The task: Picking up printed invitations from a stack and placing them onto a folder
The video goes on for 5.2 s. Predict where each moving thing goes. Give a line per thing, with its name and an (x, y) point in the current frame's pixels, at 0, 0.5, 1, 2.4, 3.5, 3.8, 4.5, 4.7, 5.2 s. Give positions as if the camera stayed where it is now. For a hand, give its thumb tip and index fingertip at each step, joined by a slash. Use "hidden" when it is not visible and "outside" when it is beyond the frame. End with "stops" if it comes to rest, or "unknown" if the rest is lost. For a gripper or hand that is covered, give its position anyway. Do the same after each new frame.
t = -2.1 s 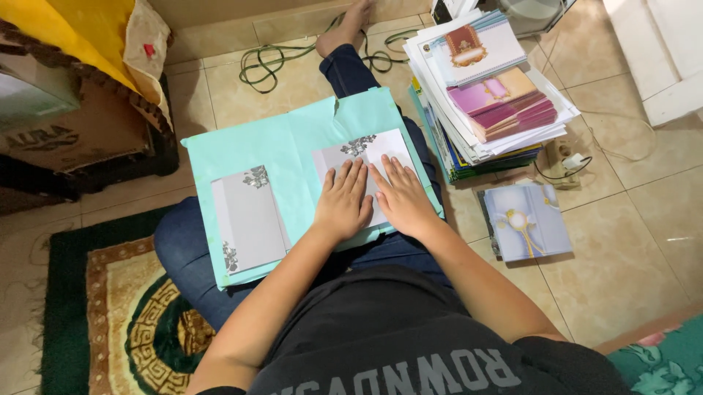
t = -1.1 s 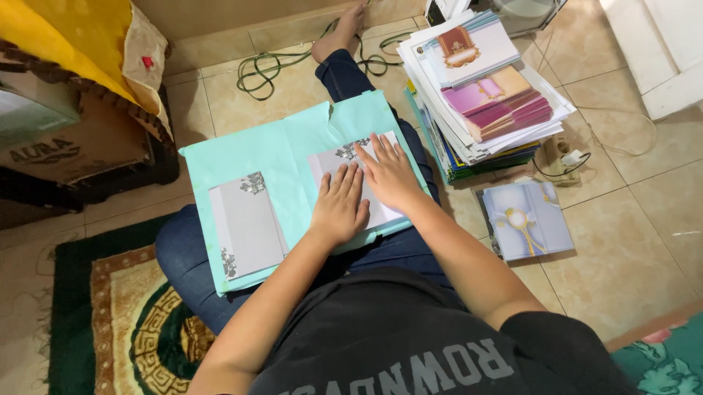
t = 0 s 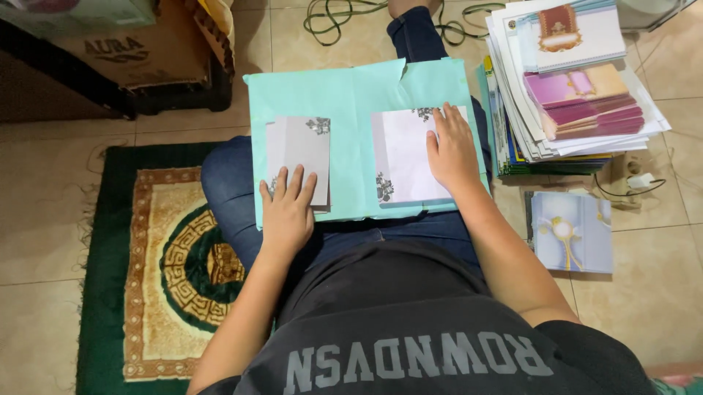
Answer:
grey floral invitation card: (420, 156) (420, 156) (420, 156) (422, 153) (409, 156) (404, 155) stops
left hand: (306, 204)/(315, 175) (336, 211)/(311, 177) (436, 174)/(442, 134) (431, 149)/(434, 135) (411, 146)/(397, 106) (423, 153)/(431, 124) (418, 135)/(414, 106) stops
right hand: (430, 132)/(435, 111) (430, 134)/(438, 109) (440, 133)/(439, 115) (467, 170)/(457, 148) (435, 171)/(428, 146) (436, 175)/(424, 151) (432, 175)/(423, 147) (433, 164)/(424, 138) (433, 177)/(421, 149)

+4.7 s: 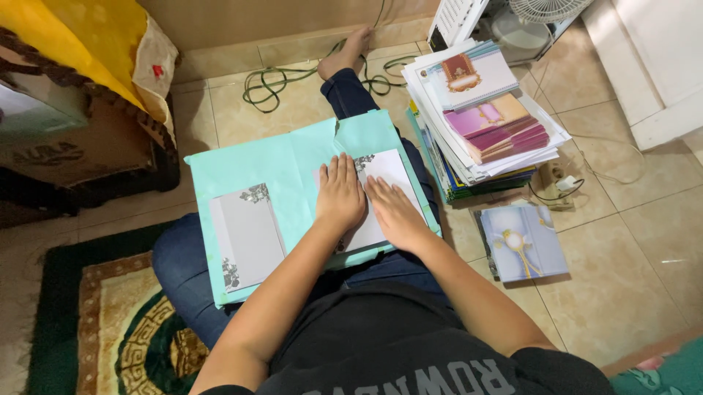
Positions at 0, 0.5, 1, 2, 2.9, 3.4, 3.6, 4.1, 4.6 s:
right hand: (377, 208)/(364, 186) (380, 219)/(363, 196) (366, 183)/(350, 161) (383, 219)/(371, 194) (384, 228)/(366, 203) (373, 191)/(353, 168) (384, 223)/(365, 198) (370, 190)/(357, 163) (380, 211)/(363, 186)

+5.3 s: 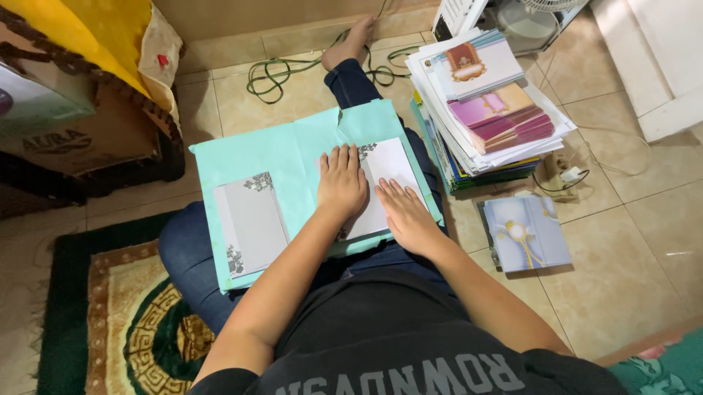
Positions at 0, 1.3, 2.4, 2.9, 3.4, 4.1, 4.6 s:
right hand: (389, 217)/(375, 189) (378, 188)/(364, 164) (388, 214)/(370, 186) (377, 190)/(367, 164) (376, 186)/(365, 159) (379, 193)/(363, 168) (383, 206)/(363, 180)

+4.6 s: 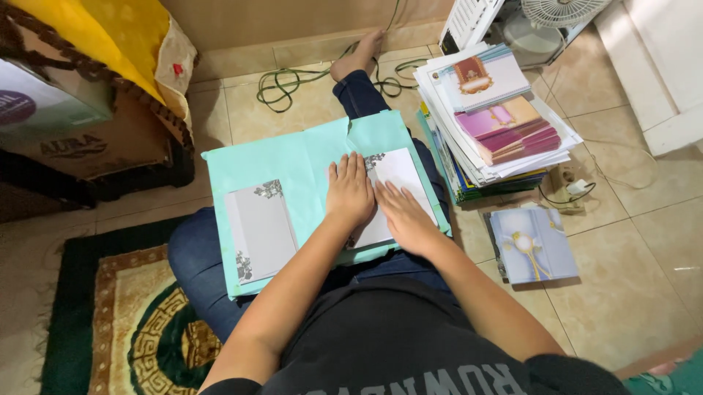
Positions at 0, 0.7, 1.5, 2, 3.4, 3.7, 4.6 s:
grey floral invitation card: (359, 201) (359, 201) (360, 202) (362, 203) (257, 231) stops
left hand: (367, 180)/(359, 159) (367, 181)/(358, 159) (368, 181)/(359, 160) (374, 268)/(390, 220) (279, 267)/(275, 238) (316, 272)/(313, 259) (326, 250)/(313, 243)
right hand: (390, 215)/(371, 189) (387, 203)/(369, 182) (390, 208)/(371, 186) (404, 201)/(394, 184) (421, 296)/(425, 296) (425, 267)/(437, 273) (417, 215)/(422, 225)

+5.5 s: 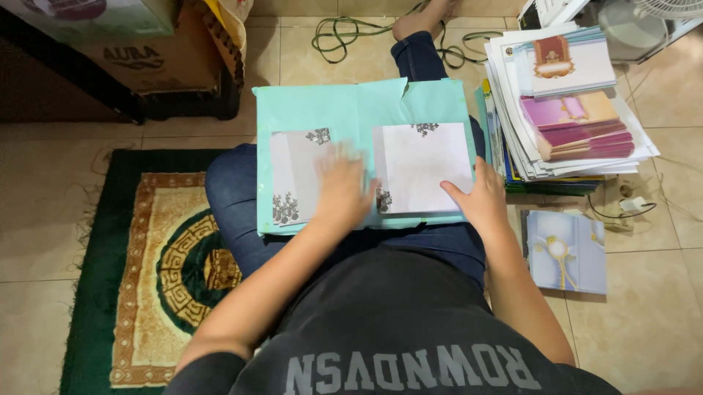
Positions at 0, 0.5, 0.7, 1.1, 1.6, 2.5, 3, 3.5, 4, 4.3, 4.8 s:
grey floral invitation card: (423, 168) (428, 166) (428, 164) (407, 165) stops
left hand: (379, 177)/(363, 157) (431, 186)/(438, 162) (429, 183)/(433, 161) (411, 159)/(409, 127) (421, 172)/(427, 143) (419, 157)/(418, 129) (418, 156)/(416, 130) (418, 156)/(415, 129) (419, 156)/(416, 129) (418, 157)/(415, 129) (419, 158)/(426, 132)
right hand: (444, 183)/(478, 159) (444, 184)/(475, 164) (467, 177)/(464, 160) (430, 188)/(425, 181) (435, 183)/(430, 157) (431, 191)/(423, 166) (428, 157)/(420, 131) (428, 161)/(423, 138) (429, 199)/(425, 170) (428, 165)/(423, 139) (434, 195)/(432, 167)

